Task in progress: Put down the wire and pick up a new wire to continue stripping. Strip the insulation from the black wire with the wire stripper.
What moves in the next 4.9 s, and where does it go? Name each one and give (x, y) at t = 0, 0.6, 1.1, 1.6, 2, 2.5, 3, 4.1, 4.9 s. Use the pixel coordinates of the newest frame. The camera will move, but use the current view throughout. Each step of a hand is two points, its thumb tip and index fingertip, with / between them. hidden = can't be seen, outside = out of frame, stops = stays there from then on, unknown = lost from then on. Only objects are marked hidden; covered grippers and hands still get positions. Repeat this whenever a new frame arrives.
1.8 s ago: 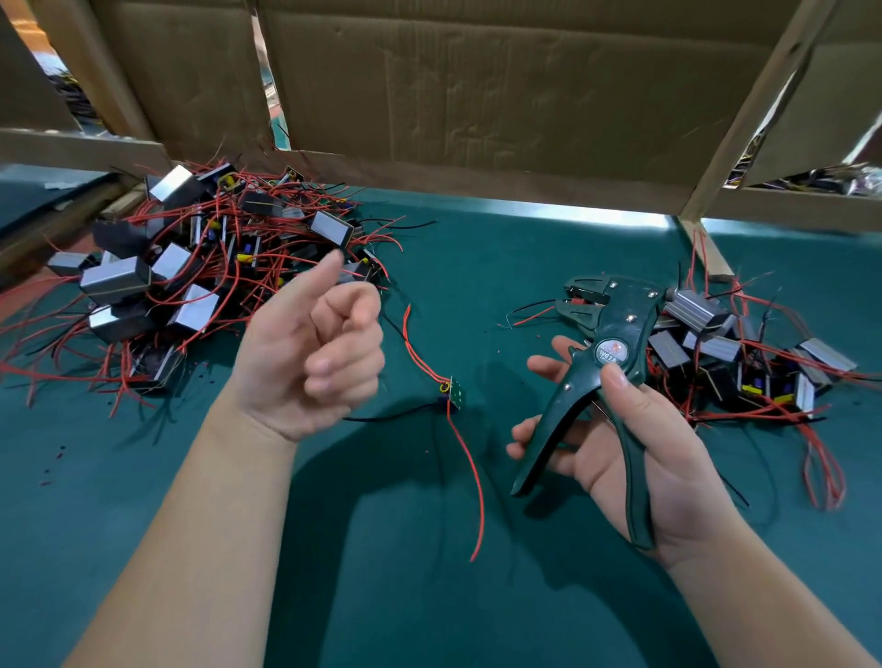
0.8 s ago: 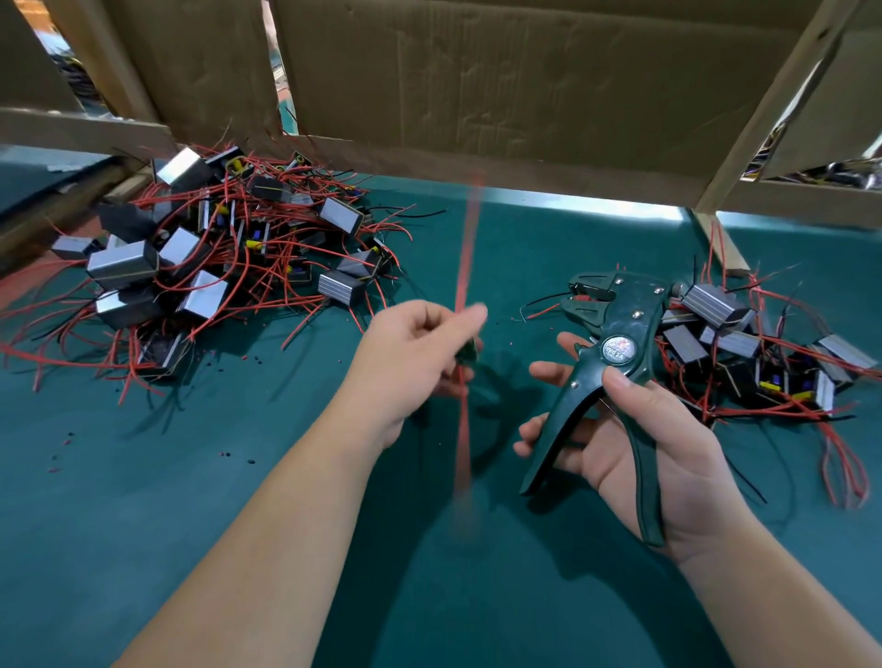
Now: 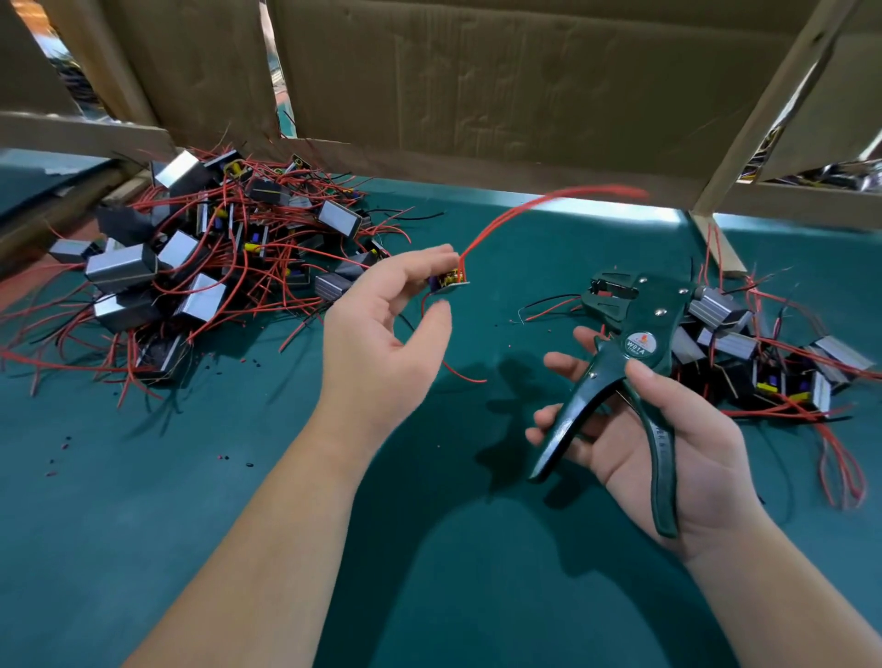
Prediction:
green wire stripper: (639, 344) (630, 350) (623, 351) (625, 353) (624, 354) (617, 352) (600, 355) (586, 376) (591, 385)
small bare circuit board with wires: (449, 277) (437, 257) (476, 248) stops
silver and black module with wires: (332, 287) (332, 287) (332, 287) (354, 309) (374, 304) (477, 349) (478, 388) (438, 404) (435, 395)
left hand: (441, 302)/(453, 255) (446, 235)/(445, 233) (321, 244)/(344, 253) (339, 288)/(324, 289) (391, 304)/(378, 289) (467, 319)/(470, 312) (477, 333)/(491, 309) (492, 330)/(507, 322) (484, 329)/(491, 326)
right hand: (628, 377)/(566, 330) (610, 380)/(557, 341) (606, 380)/(551, 343) (607, 383)/(550, 345) (607, 383)/(549, 347) (601, 377)/(546, 345) (582, 389)/(530, 352) (570, 430)/(495, 386) (564, 433)/(514, 418)

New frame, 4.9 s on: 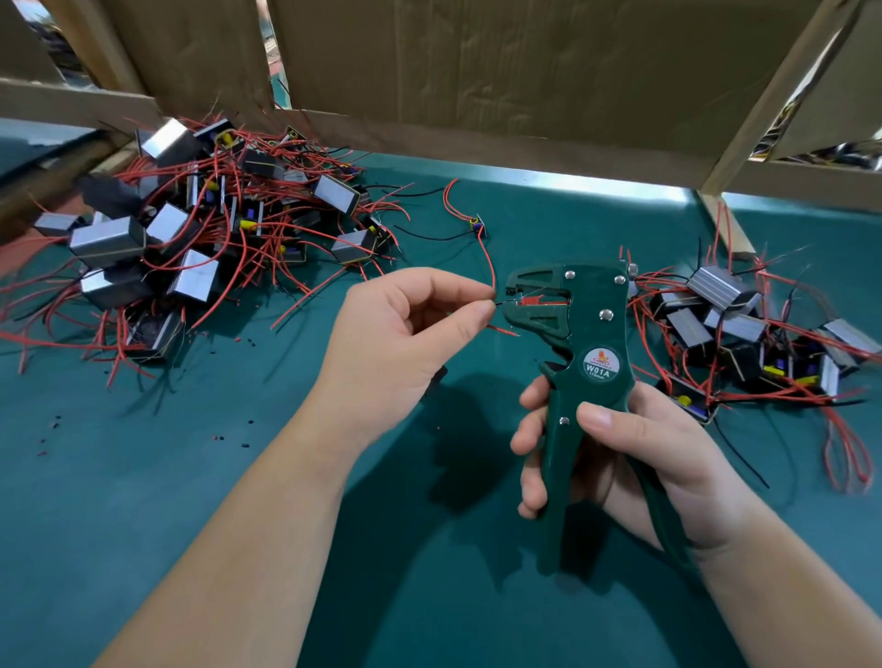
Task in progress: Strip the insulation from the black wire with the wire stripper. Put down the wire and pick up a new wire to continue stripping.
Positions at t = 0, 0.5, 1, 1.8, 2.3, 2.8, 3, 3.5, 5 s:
green wire stripper: (599, 365) (600, 370) (585, 373) (568, 370) (594, 350) (589, 365) (592, 366) (586, 368) (614, 339)
left hand: (488, 308)/(495, 304) (493, 305)/(506, 300) (477, 327)/(459, 284) (465, 309)/(469, 313) (474, 279)/(483, 283) (484, 292)/(493, 285) (485, 295)/(493, 291) (482, 300)/(489, 299) (428, 262)/(461, 269)
right hand: (571, 414)/(517, 399) (578, 410)/(523, 411) (562, 392)/(518, 420) (564, 377)/(501, 398) (604, 356)/(511, 338) (577, 401)/(510, 407) (581, 397)/(514, 415) (574, 413)/(518, 413) (627, 359)/(536, 349)

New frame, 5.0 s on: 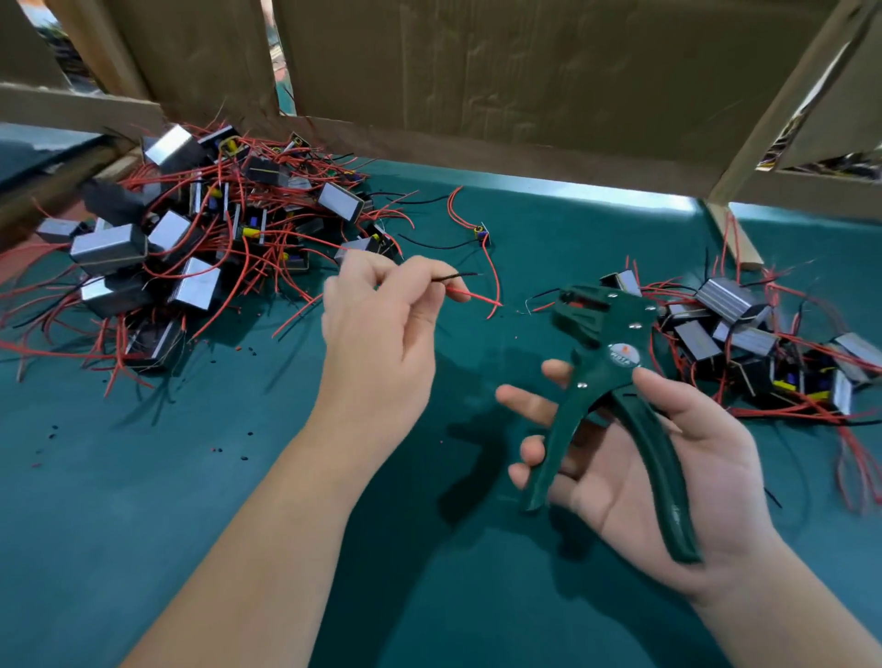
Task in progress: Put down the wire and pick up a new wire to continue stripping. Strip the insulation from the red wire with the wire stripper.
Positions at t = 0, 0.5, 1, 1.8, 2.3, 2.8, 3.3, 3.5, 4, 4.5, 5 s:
green wire stripper: (622, 355) (670, 324) (690, 325) (678, 328) (674, 330) (666, 328) (651, 333) (653, 332) (647, 335) (629, 340) (608, 350)
silver and black module with wires: hidden (588, 300) (760, 350) stops
silver and black module with wires: (356, 249) (356, 249) (356, 249) (431, 321) (412, 314) (394, 259) (472, 361) (479, 374) (489, 369) (475, 397) (429, 401)
left hand: (432, 274)/(465, 281) (543, 367)/(559, 312) (408, 331)/(395, 326) (392, 248)/(428, 263) (402, 329)/(411, 293) (424, 265)/(424, 249) (485, 286)/(478, 327) (503, 310)/(493, 329) (496, 305)/(519, 282) (475, 284)/(491, 290) (473, 287)/(480, 291)
right hand: (636, 378)/(541, 364) (613, 393)/(563, 334) (625, 388)/(607, 329) (634, 390)/(596, 323) (631, 393)/(593, 325) (626, 393)/(580, 325) (625, 402)/(559, 334) (630, 400)/(558, 335) (626, 398)/(553, 334) (605, 414)/(536, 344) (602, 426)/(515, 358)

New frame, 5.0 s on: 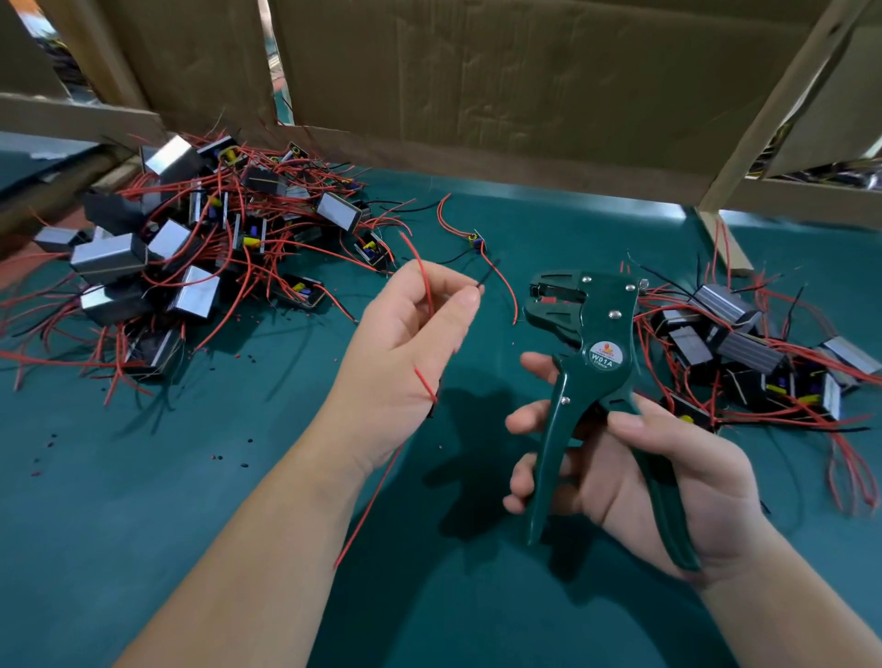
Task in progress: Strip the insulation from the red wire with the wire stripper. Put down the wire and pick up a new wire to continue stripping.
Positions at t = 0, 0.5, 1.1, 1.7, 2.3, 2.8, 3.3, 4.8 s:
green wire stripper: (605, 355) (607, 379) (602, 388) (611, 373) (602, 362) (600, 373) (599, 384) (617, 377)
left hand: (473, 294)/(479, 298) (486, 307)/(497, 304) (485, 310)/(494, 300) (470, 304)/(494, 315) (498, 332)/(501, 317) (489, 315)/(499, 329) (489, 322)/(494, 328) (445, 324)/(486, 302)
right hand: (600, 429)/(514, 363) (588, 447)/(507, 400) (583, 462)/(512, 425) (589, 394)/(545, 425) (604, 416)/(513, 390) unknown

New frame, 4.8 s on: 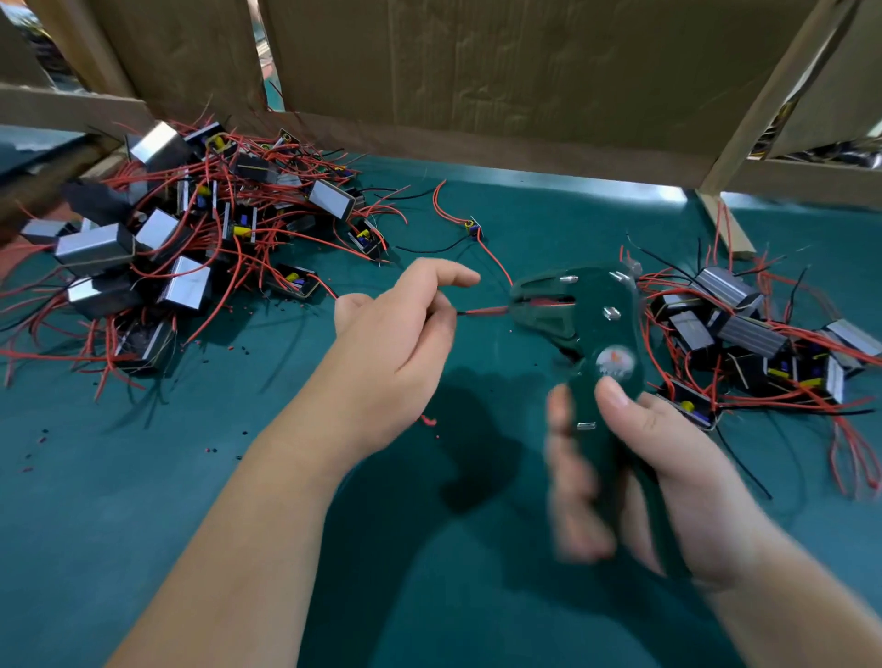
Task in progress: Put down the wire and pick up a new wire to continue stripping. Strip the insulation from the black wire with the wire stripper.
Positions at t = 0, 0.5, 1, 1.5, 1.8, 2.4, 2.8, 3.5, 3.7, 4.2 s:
green wire stripper: (615, 362) (627, 334) (625, 341) (734, 300) (741, 302) (689, 312) (665, 326) (636, 335) (637, 334) (623, 339)
silver and black module with wires: hidden (524, 276) (539, 347) (606, 344) (651, 341) (753, 335) stops
black module with yellow part and wires: (295, 282) (295, 282) (295, 282) (295, 282) (295, 282) (526, 294) (560, 392) (545, 385) (548, 391) (536, 417)
left hand: (439, 311)/(480, 288) (460, 368)/(531, 349) (471, 431)/(555, 447) (372, 320)/(363, 278) (362, 328)/(319, 305) (433, 296)/(504, 298) (491, 410)/(559, 419) (528, 444)/(563, 429) (467, 420)/(555, 423) (550, 401)/(543, 395)
right hand: (609, 394)/(551, 423) (650, 349)/(527, 335) (658, 401)/(531, 385) (656, 357)/(668, 338) (672, 351)/(673, 331) (680, 350)/(614, 313) (672, 372)/(592, 331) (628, 373)/(572, 357) (631, 374)/(572, 354) (623, 376)/(553, 355)

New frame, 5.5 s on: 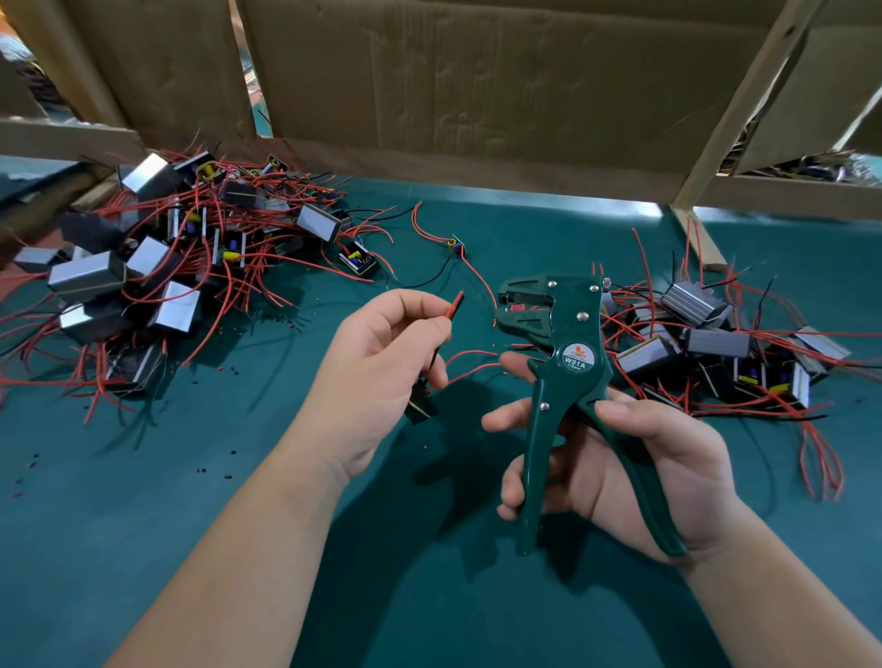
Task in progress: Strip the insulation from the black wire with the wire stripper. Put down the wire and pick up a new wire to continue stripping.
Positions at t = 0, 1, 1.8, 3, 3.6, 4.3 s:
green wire stripper: (577, 358) (562, 380) (574, 384) (569, 388) (576, 382) (547, 380)
left hand: (452, 320)/(460, 320) (464, 327)/(458, 324) (454, 320)/(457, 323) (452, 320)/(454, 325) (461, 325)/(462, 324) (464, 345)/(461, 373)
right hand: (584, 413)/(492, 364) (565, 454)/(479, 394) (561, 439)/(505, 436) (547, 457)/(505, 437) (544, 431)/(511, 434) (558, 437)/(486, 426)

